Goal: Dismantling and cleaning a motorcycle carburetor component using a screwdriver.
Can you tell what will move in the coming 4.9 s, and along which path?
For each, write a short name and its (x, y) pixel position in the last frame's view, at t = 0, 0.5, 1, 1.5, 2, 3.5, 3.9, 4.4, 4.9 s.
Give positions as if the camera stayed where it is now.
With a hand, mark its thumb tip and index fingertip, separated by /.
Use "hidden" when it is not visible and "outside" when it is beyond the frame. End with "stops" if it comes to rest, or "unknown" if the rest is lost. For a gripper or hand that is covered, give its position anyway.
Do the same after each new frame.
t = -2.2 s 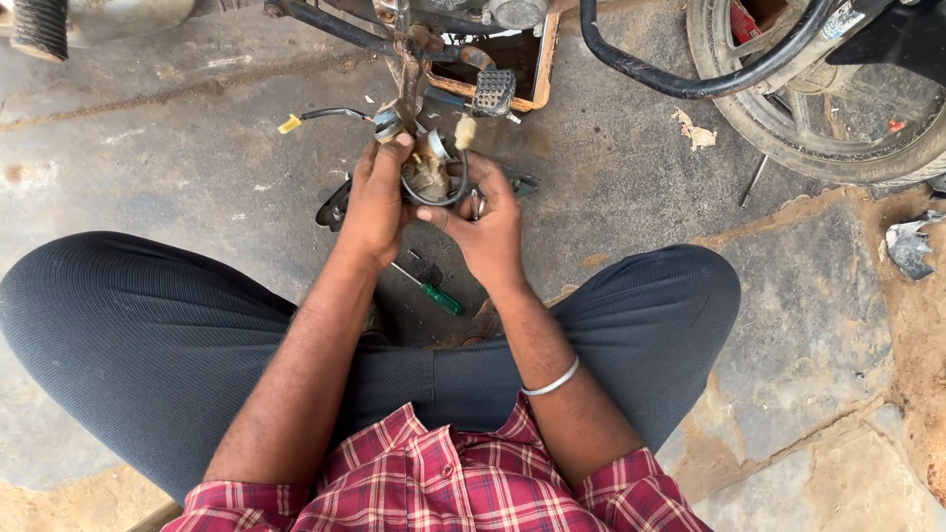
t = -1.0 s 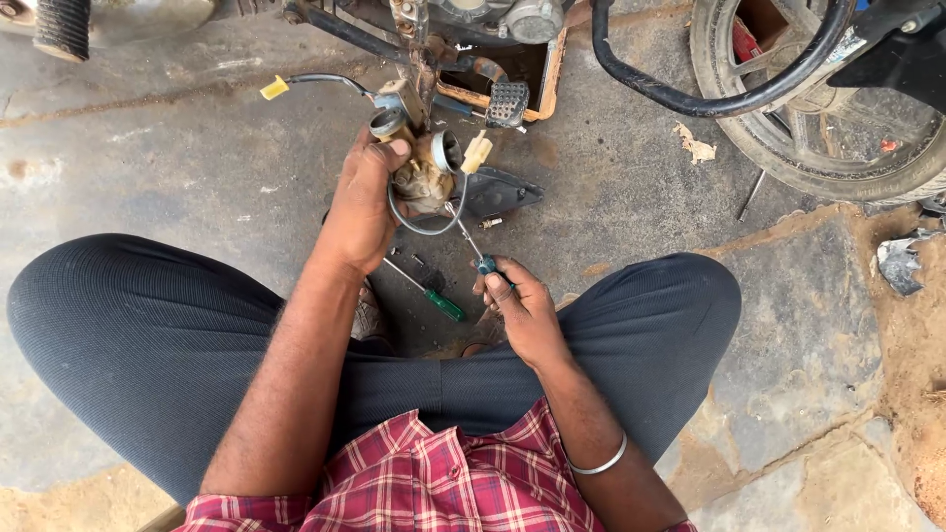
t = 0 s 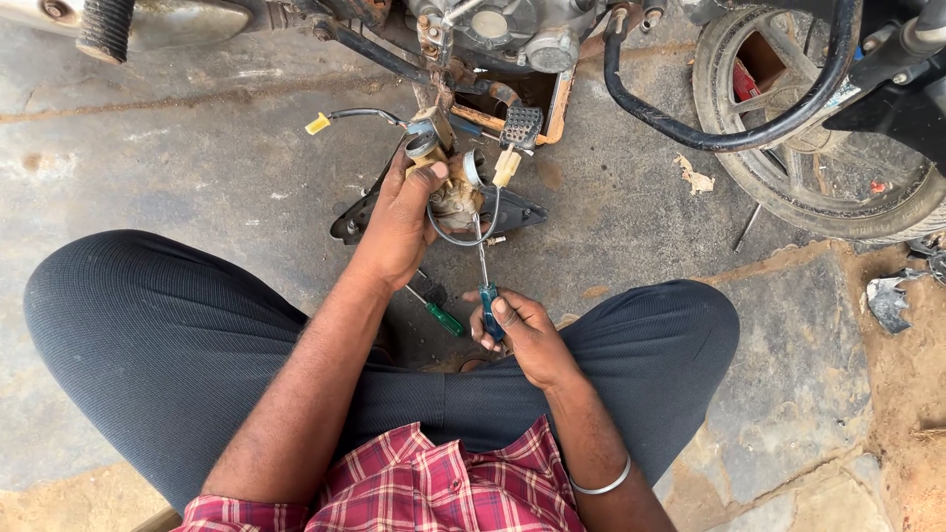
carburetor body with wires: (446, 174) (448, 179) (436, 172) (444, 177) (458, 187) (483, 211) (499, 223) (500, 224) (509, 223)
blue-handled screwdriver: (486, 285) (486, 288) (505, 269) (509, 289) (505, 307) (511, 311) (516, 329) (520, 329) (534, 320)
metal carburetor float bowl: (457, 210) (457, 216) (447, 204) (457, 212) (468, 228) (493, 250) (506, 261) (506, 262) (518, 260)
left hand: (436, 167)/(436, 135) (439, 173)/(446, 143) (431, 172)/(422, 135) (438, 178)/(441, 141) (452, 190)/(458, 149) (489, 221)/(483, 170) (504, 233)/(503, 190) (504, 230)/(503, 193) (512, 228)/(509, 190)
right hand: (498, 298)/(469, 299) (498, 306)/(465, 314) (506, 290)/(506, 273) (529, 299)/(495, 315) (527, 297)/(503, 338) (493, 324)/(502, 307) (509, 347)/(493, 331) (510, 356)/(526, 336) (520, 330)/(544, 324)

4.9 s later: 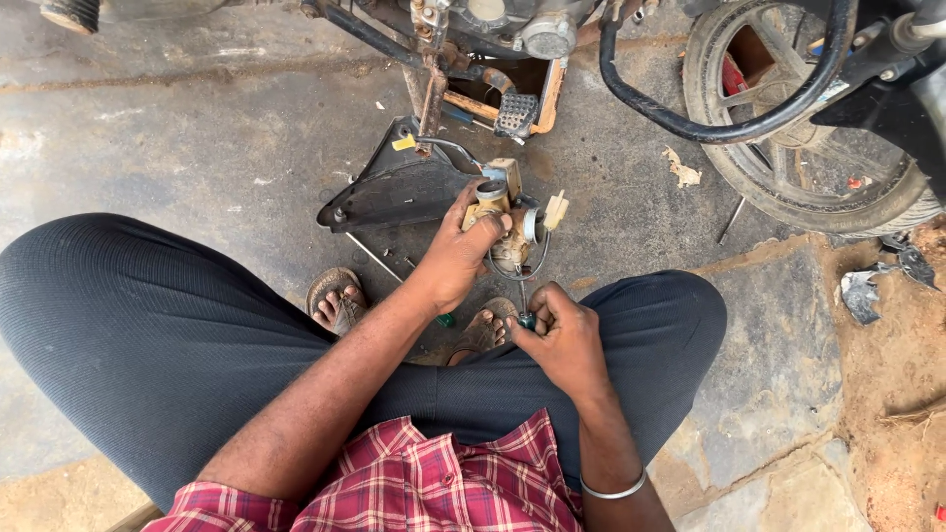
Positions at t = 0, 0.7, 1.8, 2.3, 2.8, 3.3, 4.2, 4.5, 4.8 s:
carburetor body with wires: (501, 216) (517, 240) (515, 305) (518, 308) (517, 306) (518, 307) (512, 299) (467, 235) (408, 131)
blue-handled screwdriver: (525, 313) (510, 362) (504, 407) (502, 411) (505, 408) (507, 403) (519, 393) (501, 350) (485, 309)
metal carburetor float bowl: (510, 253) hidden (513, 358) (516, 362) (516, 359) (517, 359) (514, 350) (490, 272) (444, 173)
left hand: (505, 220)/(501, 183) (532, 256)/(522, 208) (520, 330)/(516, 267) (528, 337)/(518, 266) (525, 332)/(513, 263) (526, 331)/(511, 261) (520, 322)/(513, 265) (487, 250)/(467, 201) (426, 144)/(396, 98)
right hand: (511, 323)/(535, 317) (488, 378)/(513, 366) (507, 404)/(492, 389) (505, 414)/(497, 400) (506, 406)/(493, 401) (504, 403)/(498, 398) (504, 397)/(513, 391) (489, 304)/(500, 307) (453, 202)/(461, 187)

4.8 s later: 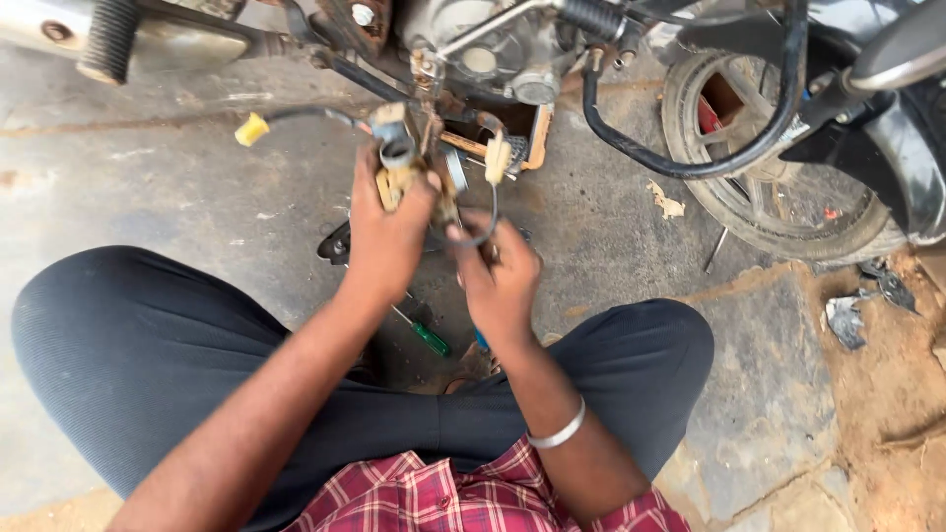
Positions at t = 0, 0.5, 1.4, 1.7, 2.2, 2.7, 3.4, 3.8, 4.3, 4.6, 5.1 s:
carburetor body with wires: (411, 171) (388, 179) (380, 177) (415, 191) (450, 233) (438, 251) (433, 256) (424, 254) (391, 217) (317, 167) (325, 242)
blue-handled screwdriver: (480, 338) (477, 323) (473, 305) (460, 291) hidden hidden hidden hidden hidden hidden hidden
metal carburetor float bowl: (443, 210) (411, 201) hidden hidden hidden hidden hidden hidden (423, 277) (429, 268) (508, 338)
left hand: (427, 183)/(400, 142) (392, 178)/(370, 154) (393, 176)/(360, 151) (426, 195)/(401, 155) (455, 253)/(450, 190) (460, 272)/(461, 245) (450, 278)/(457, 246) (444, 275)/(453, 240) (407, 225)/(411, 185) (279, 136)/(306, 133) (285, 213)/(305, 210)
right hand: (451, 236)/(459, 223) (423, 214)/(425, 207) (427, 235)/(434, 222) (420, 245)/(439, 200) (423, 270)/(429, 229) (410, 302)/(423, 235) (407, 308)/(413, 244) (403, 312)/(402, 273) (396, 298)/(409, 232) (403, 298)/(415, 244) (474, 363)/(497, 305)

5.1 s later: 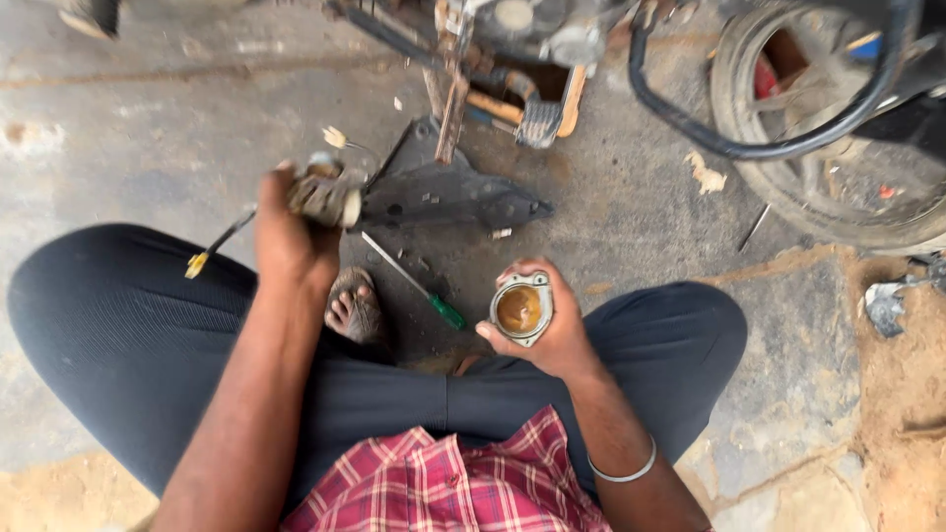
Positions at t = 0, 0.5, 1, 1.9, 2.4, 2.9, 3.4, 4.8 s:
carburetor body with wires: (324, 195) (359, 198) (372, 199) (379, 201) stops
metal carburetor float bowl: (520, 309) (509, 320) (502, 324) (504, 319) (510, 315) (498, 322) (488, 331) (503, 319)
left hand: (279, 161)/(301, 159) (324, 162)/(349, 174) (338, 167)/(365, 180) (349, 171)/(373, 185) stops
right hand: (482, 333)/(509, 273) (467, 337)/(508, 285) (458, 348)/(500, 288) (459, 349)/(493, 285) (470, 348)/(497, 281) (457, 349)/(491, 286) (448, 358)/(482, 292) (463, 363)/(510, 287)

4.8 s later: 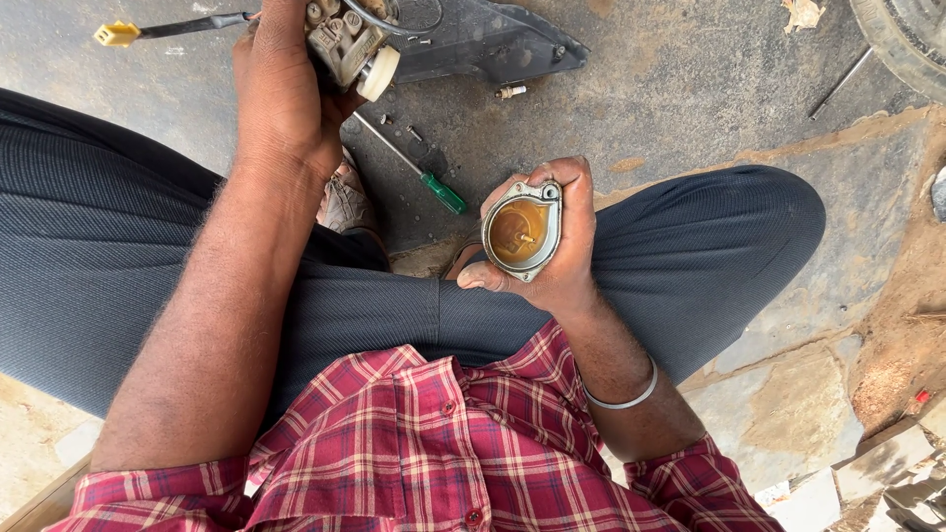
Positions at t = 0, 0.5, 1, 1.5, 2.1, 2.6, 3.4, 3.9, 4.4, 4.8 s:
carburetor body with wires: (350, 44) (350, 45) (352, 45) (345, 36) (345, 40) (356, 42) (321, 14) outside outside outside
metal carburetor float bowl: (520, 231) (520, 231) (514, 232) (507, 231) (508, 231) (490, 230) (498, 180) (467, 46) hidden hidden
left hand: outside/(335, 9) outside/(337, 9) outside/(339, 9) outside outside outside outside outside outside outside
right hand: (465, 283)/(533, 187) (469, 286)/(530, 186) (463, 284)/(530, 187) (456, 280)/(522, 188) (457, 279)/(522, 189) (440, 287)/(476, 180) (449, 216)/(476, 127) (443, 70)/outside (462, 10)/(470, 14) (445, 10)/(456, 12)

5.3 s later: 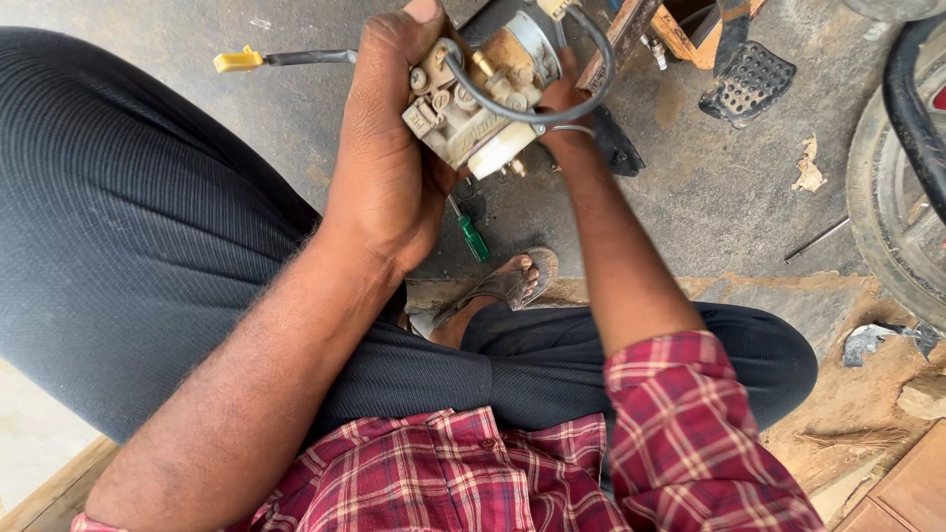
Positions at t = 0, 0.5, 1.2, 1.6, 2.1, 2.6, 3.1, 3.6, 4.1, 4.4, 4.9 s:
carburetor body with wires: (479, 99) (499, 111) (556, 186) (567, 204) (562, 212) (543, 227) (532, 168) (508, 124) (501, 120) (504, 116) (511, 111)
blue-handled screwdriver: (625, 245) (697, 409) (734, 374) (666, 303) (614, 286) (597, 262) (656, 221) (585, 117) (587, 134) (592, 152) (583, 165)
left hand: (403, 17)/(469, 45) (394, 16)/(484, 50) (529, 120)/(592, 140) (554, 145)/(591, 173) (565, 166)/(546, 164) (549, 175)/(539, 200) (515, 123)/(528, 154) (468, 69)/(500, 98) (463, 71)/(498, 94) (460, 68)/(498, 89) (459, 66)/(487, 82)
right hand: (538, 79)/(554, 65) (756, 302)/(695, 280) (694, 364)/(706, 329) (626, 292)/(640, 273) (597, 294)/(617, 286) (580, 283)/(594, 271) (605, 233)/(607, 220) (556, 130)/(563, 123) (560, 151)/(566, 143) (550, 181)/(555, 172) (509, 183)/(555, 150)

